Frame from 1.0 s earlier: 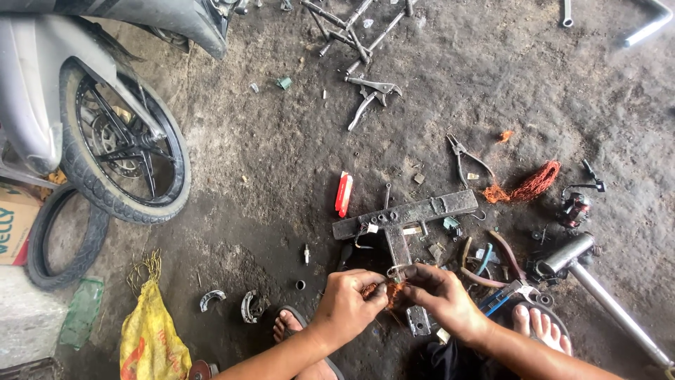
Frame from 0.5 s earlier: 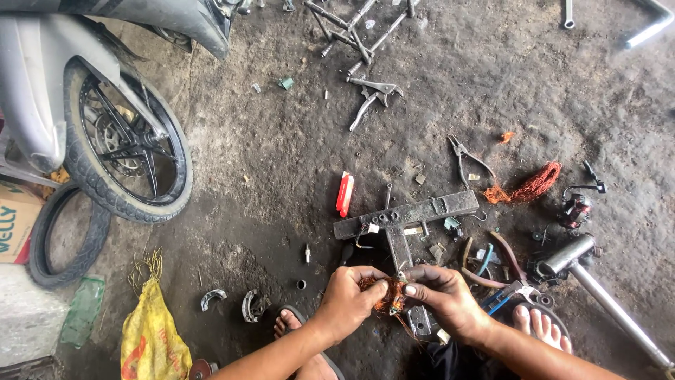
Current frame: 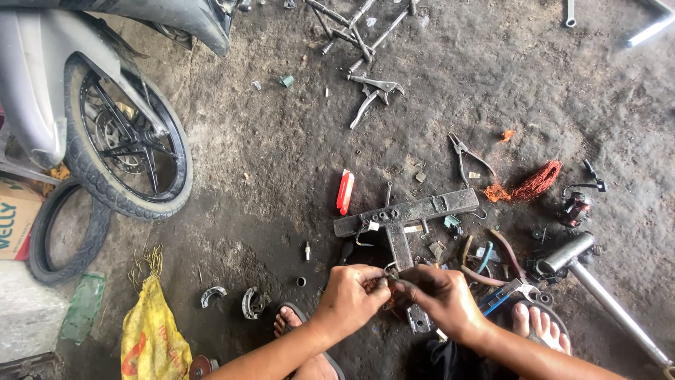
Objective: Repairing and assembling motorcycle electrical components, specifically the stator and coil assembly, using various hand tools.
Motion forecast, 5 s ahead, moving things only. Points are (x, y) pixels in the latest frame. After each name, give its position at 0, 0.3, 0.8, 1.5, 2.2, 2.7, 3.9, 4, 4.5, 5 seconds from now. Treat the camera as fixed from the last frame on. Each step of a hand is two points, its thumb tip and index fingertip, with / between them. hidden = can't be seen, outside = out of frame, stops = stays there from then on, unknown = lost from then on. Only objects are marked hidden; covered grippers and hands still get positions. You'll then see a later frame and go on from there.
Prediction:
small copper-wound coil on a metal core: (394, 290) (393, 289) (389, 279) (396, 278) (395, 276) (391, 281) (382, 262) stops
left hand: (386, 285)/(384, 281) (385, 284)/(387, 283) (382, 277)/(382, 268) (390, 276)/(396, 271) (384, 268)/(390, 267) (385, 279)/(399, 267) (384, 264)/(384, 261) (380, 259)/(383, 257) (375, 268)/(377, 263) (386, 279)/(387, 267)
right hand: (400, 288)/(397, 285) (407, 280)/(398, 277) (391, 295)/(393, 286) (404, 284)/(393, 281) (401, 287)/(392, 276) (411, 283)/(393, 285) (392, 276)/(395, 268) (390, 272)/(398, 263) (399, 264)/(386, 267) (398, 276)/(398, 271)

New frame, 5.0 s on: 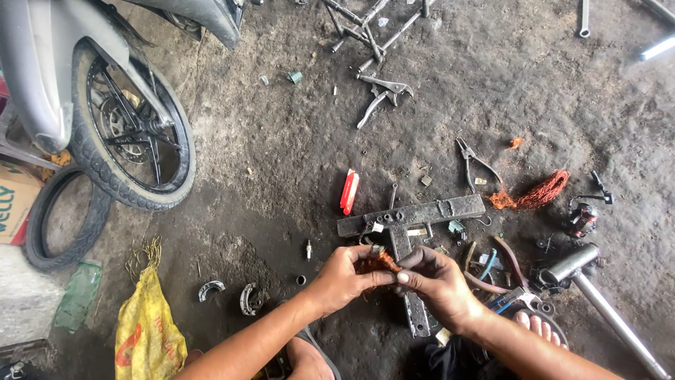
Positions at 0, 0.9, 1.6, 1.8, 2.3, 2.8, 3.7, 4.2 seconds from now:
small copper-wound coil on a metal core: (385, 261) (399, 276) (354, 269) (388, 269) (397, 270) (412, 263) (384, 231) (404, 251)
left hand: (392, 277)/(392, 266) (393, 290)/(380, 285) (368, 255)/(369, 259) (395, 260)/(393, 236) (392, 240)/(407, 250) (414, 244)/(409, 260) (389, 221)/(390, 224) (421, 270)/(409, 252)
right hand: (403, 275)/(403, 270) (410, 267)/(405, 261) (459, 239)/(453, 238) (396, 290)/(400, 251) (395, 304)/(396, 282) (413, 277)/(418, 255) (535, 223)/(575, 194) (422, 252)/(411, 242)

